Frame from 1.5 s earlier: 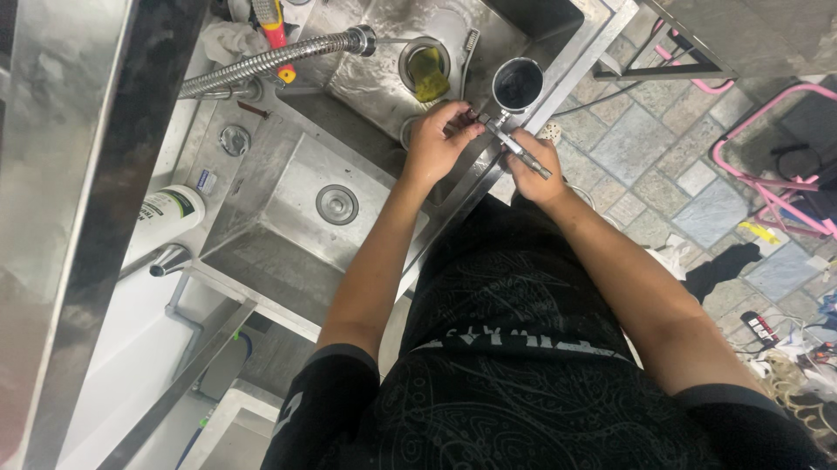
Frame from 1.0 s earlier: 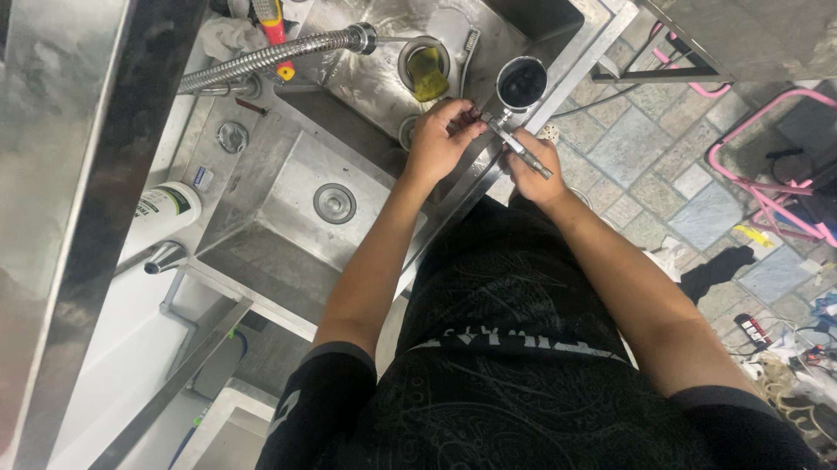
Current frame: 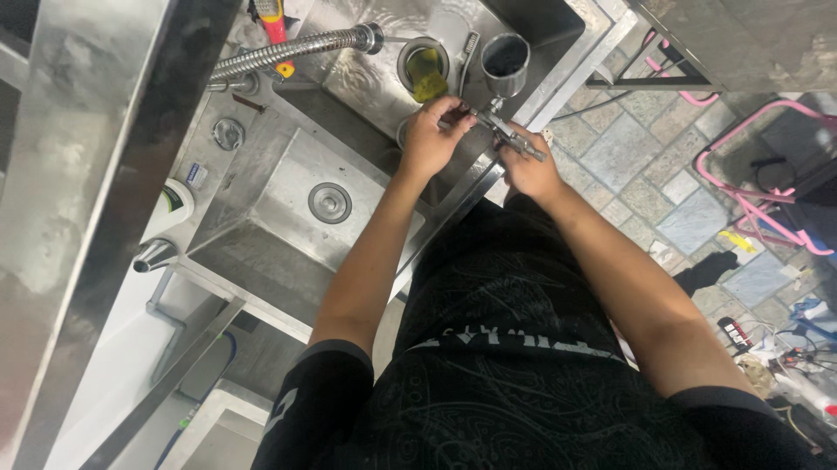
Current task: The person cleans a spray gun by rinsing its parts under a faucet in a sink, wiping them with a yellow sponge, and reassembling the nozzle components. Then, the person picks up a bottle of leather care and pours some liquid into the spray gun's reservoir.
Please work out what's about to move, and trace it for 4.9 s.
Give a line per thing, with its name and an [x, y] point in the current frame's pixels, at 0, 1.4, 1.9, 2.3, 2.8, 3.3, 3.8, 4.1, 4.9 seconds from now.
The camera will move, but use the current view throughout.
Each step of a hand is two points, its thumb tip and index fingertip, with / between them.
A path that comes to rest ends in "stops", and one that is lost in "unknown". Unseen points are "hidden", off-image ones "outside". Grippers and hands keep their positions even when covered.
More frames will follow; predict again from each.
metal spray gun with cup: [498, 110] [445, 95] [433, 94] [431, 92] [447, 95] [494, 115] [509, 119] stops
left hand: [474, 120]/[464, 107] [435, 115]/[420, 103] [423, 116]/[404, 103] [412, 112]/[402, 101] [424, 113]/[413, 97] [459, 120]/[438, 86] [478, 120]/[463, 99] stops
right hand: [504, 149]/[494, 147] [468, 135]/[466, 133] [454, 129]/[441, 115] [451, 129]/[437, 115] [463, 131]/[448, 122] [491, 135]/[491, 141] [507, 140]/[507, 145] stops

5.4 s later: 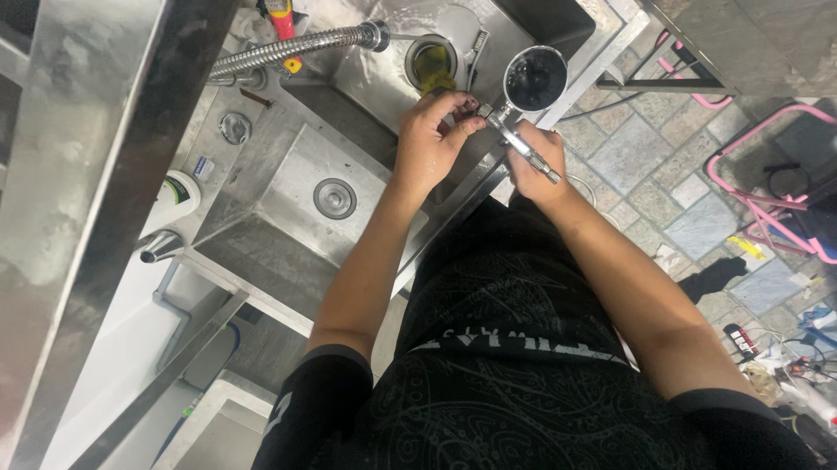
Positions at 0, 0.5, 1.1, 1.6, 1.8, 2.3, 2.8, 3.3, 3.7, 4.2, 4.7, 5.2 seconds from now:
metal spray gun with cup: [514, 119] [507, 111] [483, 90] [498, 97] [480, 86] [440, 80] [433, 93] stops
left hand: [483, 121]/[473, 101] [476, 121]/[465, 102] [421, 157]/[400, 145] [414, 179]/[397, 170] [419, 175]/[401, 167] [398, 151]/[385, 141] [394, 132]/[381, 120] [400, 130]/[387, 118] stops
right hand: [513, 138]/[507, 144] [513, 141]/[502, 141] [490, 121]/[515, 116] [512, 131]/[518, 127] [508, 132]/[508, 129] [462, 116]/[448, 103] [452, 121]/[437, 110] stops

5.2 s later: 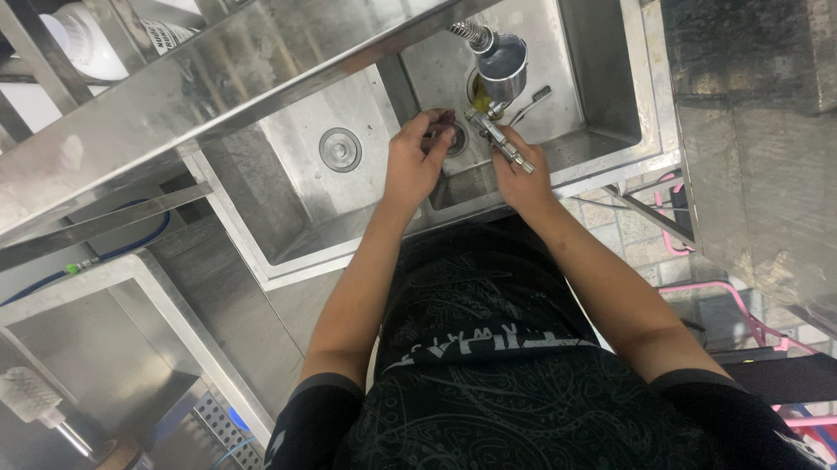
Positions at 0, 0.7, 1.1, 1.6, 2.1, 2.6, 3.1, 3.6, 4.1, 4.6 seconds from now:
metal spray gun with cup: [497, 115] [553, 182] [562, 189] [561, 183] [558, 180] [555, 177] [554, 172] [544, 163] [525, 130] [524, 130]
left hand: [450, 131]/[447, 114] [536, 179]/[536, 135] [547, 188]/[542, 157] [545, 180]/[535, 157] [543, 176]/[530, 154] [535, 173]/[524, 150] [535, 170]/[523, 150] [523, 162]/[512, 144] [502, 141]/[481, 122] [498, 135]/[477, 147]
right hand: [494, 145]/[488, 130] [527, 203]/[535, 187] [540, 199]/[544, 186] [540, 194]/[544, 191] [537, 190]/[541, 189] [535, 188]/[539, 185] [534, 184]/[537, 184] [526, 178]/[529, 179] [514, 167]/[515, 162] [523, 150]/[513, 162]

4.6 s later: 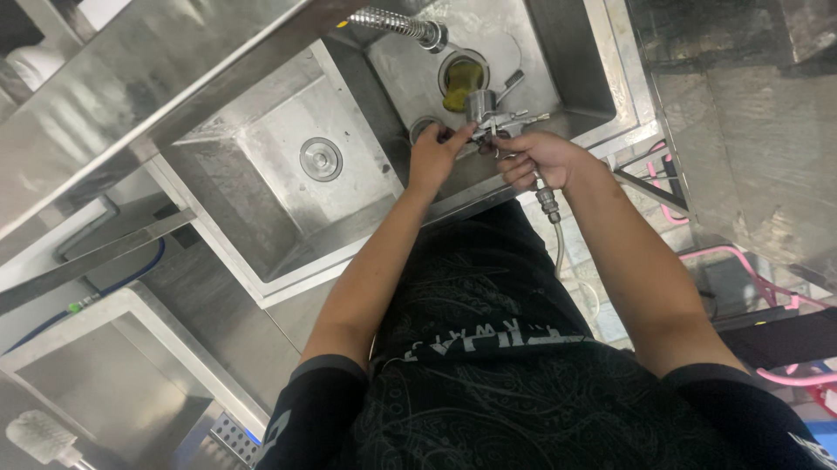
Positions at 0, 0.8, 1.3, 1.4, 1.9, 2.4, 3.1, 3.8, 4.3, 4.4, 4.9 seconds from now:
metal spray gun with cup: [494, 120] [463, 106] [467, 106] [467, 107] [472, 110] [527, 157] stops
left hand: [470, 128]/[452, 142] [443, 120]/[435, 112] [445, 120]/[435, 108] [445, 120]/[434, 108] [447, 123]/[436, 109] [502, 157]/[490, 122] [514, 165]/[503, 135] stops
right hand: [496, 140]/[488, 154] [455, 142]/[456, 122] [455, 139]/[459, 129] [455, 140]/[460, 133] [460, 143]/[462, 130] [507, 171]/[515, 172] [515, 173]/[521, 175] [513, 168]/[521, 174] stops

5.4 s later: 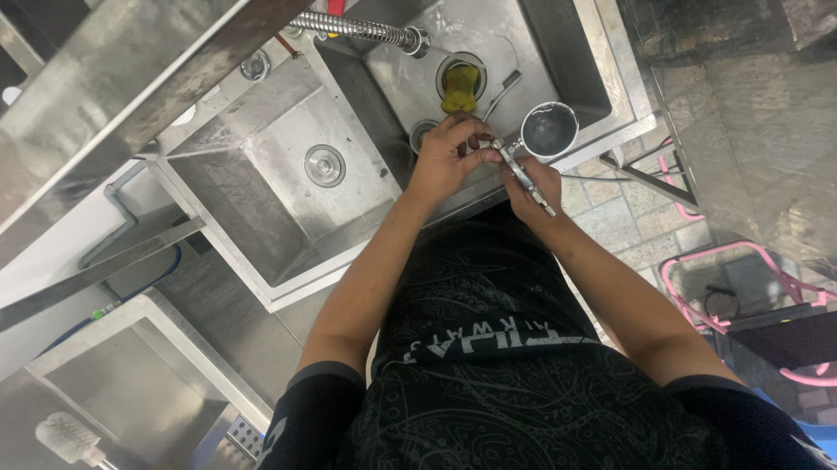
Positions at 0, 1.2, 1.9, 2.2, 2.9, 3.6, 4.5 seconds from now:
metal spray gun with cup: [523, 158] [494, 126] [500, 195] [538, 271] [627, 405] outside outside
round metal air cap: [255, 65] hidden [244, 70] [319, 92] [337, 24] [336, 56] [566, 389]
left hand: [501, 157]/[491, 131] [420, 136]/[413, 125] [270, 68]/[240, 38] [319, 78]/[309, 58] outside outside/[349, 19] [564, 321]/[554, 319]
right hand: [504, 166]/[512, 170] [485, 155]/[502, 170] [480, 225]/[484, 219] [515, 264]/[519, 258] [609, 377]/[611, 382] [618, 449]/[612, 444] outside

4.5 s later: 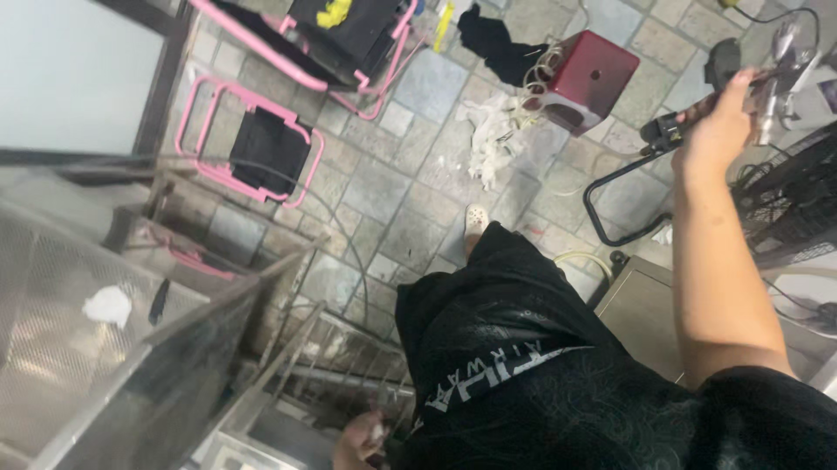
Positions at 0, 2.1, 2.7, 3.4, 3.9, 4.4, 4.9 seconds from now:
metal spray gun with cup: [777, 81] hidden outside outside outside outside outside
round metal air cap: [377, 433] outside outside stops
left hand: [366, 384]/[372, 387] outside outside outside unknown

